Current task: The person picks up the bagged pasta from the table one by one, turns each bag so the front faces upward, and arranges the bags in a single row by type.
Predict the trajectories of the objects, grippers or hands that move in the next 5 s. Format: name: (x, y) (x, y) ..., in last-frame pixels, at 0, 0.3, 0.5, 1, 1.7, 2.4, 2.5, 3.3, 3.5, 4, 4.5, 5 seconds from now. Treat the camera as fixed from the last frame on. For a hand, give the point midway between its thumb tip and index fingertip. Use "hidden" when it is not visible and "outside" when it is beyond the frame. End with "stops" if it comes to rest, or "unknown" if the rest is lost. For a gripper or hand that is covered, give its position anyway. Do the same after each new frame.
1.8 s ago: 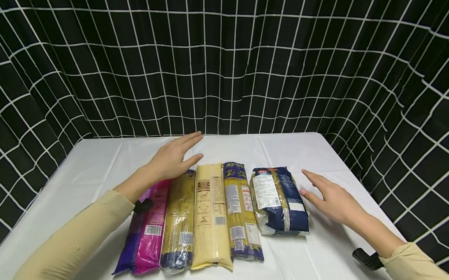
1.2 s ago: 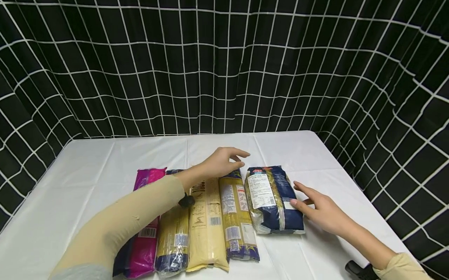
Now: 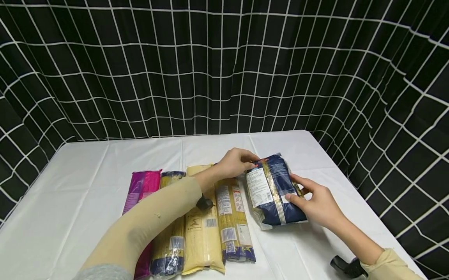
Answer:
blue Agnesi fusilli bag: (275, 191) (276, 187) (274, 186) (266, 188) (266, 187) (261, 189) (261, 188) (269, 186) (269, 186) (265, 186) (268, 182) (274, 160)
left hand: (264, 161) (268, 154) (270, 151) (273, 149) (270, 152) (267, 152) (267, 151) (269, 152) (266, 152) (259, 154) (259, 152) (262, 136)
right hand: (291, 180) (290, 175) (286, 173) (274, 176) (287, 171) (280, 172) (279, 171) (282, 166) (289, 166) (287, 173) (287, 167) (291, 150)

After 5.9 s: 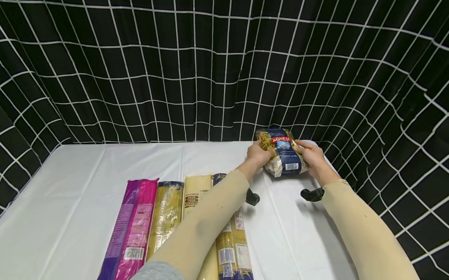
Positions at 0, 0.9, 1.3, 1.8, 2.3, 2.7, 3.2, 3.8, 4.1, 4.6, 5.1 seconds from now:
yellow spaghetti bag with patterned blue ends: (231, 229) (231, 229) (231, 229) (231, 229) (232, 227) (231, 225) (233, 220) (240, 215) (238, 215) (238, 216) (236, 219)
left hand: (273, 145) (267, 144) (244, 159) (234, 174) (237, 176) (236, 170) (235, 163) (241, 158) (240, 161) stops
right hand: (297, 143) (296, 144) (275, 173) (248, 219) (246, 219) (247, 212) (248, 205) (247, 203) (241, 204) (254, 196) (252, 198)

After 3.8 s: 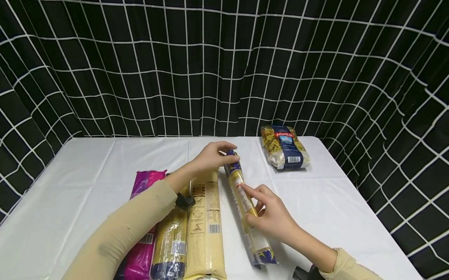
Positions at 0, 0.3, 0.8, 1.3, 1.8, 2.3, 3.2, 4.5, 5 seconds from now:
yellow spaghetti bag with patterned blue ends: (246, 205) (244, 206) (244, 206) (241, 210) (243, 204) (240, 186) (238, 164) stops
left hand: (246, 152) (245, 155) (245, 153) (242, 153) (239, 164) (242, 169) (238, 151) (218, 150) (218, 169)
right hand: (252, 194) (246, 195) (259, 188) (256, 191) (258, 185) (256, 169) (252, 151) (242, 187) (227, 207)

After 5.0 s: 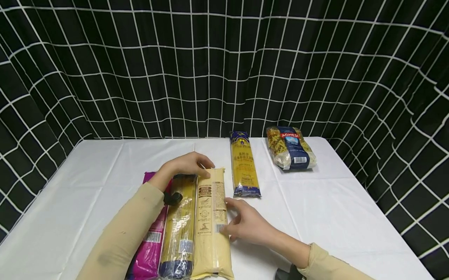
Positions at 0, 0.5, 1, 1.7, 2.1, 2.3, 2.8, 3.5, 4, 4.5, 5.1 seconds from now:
cream 100% durum spaghetti bag: (212, 222) (211, 221) (212, 217) (212, 214) (211, 213) (211, 212) (212, 212) (219, 211) (218, 210) (218, 208) (223, 196)
left hand: (223, 169) (223, 170) (223, 165) (229, 160) (228, 157) (227, 156) (231, 156) (234, 159) (231, 157) (229, 152) (225, 157)
right hand: (233, 207) (231, 201) (229, 197) (225, 194) (233, 185) (232, 184) (233, 185) (237, 179) (241, 175) (242, 175) (244, 166)

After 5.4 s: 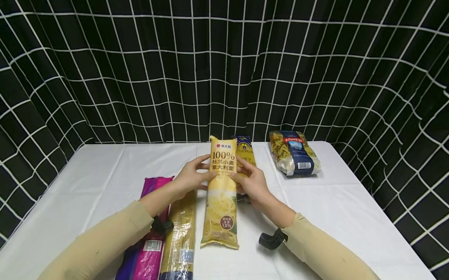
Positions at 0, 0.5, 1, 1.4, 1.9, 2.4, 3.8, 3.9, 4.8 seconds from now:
cream 100% durum spaghetti bag: (222, 191) (222, 171) stops
clear La Sicilia spaghetti bag: (180, 235) (180, 235) (180, 235) (180, 235) (180, 235) (180, 235) (178, 228) (179, 227) (181, 219)
left hand: (225, 161) (226, 147) (225, 150) (224, 153) (218, 151) (204, 175) (200, 172) (199, 170) (201, 161)
right hand: (242, 162) (241, 149) (241, 150) (240, 152) (240, 159) (223, 207) (201, 209) (202, 207) (198, 192)

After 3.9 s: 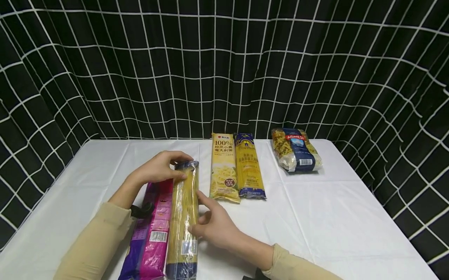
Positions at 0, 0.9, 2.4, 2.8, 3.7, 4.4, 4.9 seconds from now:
clear La Sicilia spaghetti bag: (184, 219) (187, 211) (200, 193) (200, 180) (199, 166) stops
left hand: (203, 165) (205, 157) (209, 154) (211, 157) (208, 148) (205, 151) (188, 154)
right hand: (206, 201) (203, 186) (223, 167) (222, 155) (219, 148) (218, 149) (213, 168)

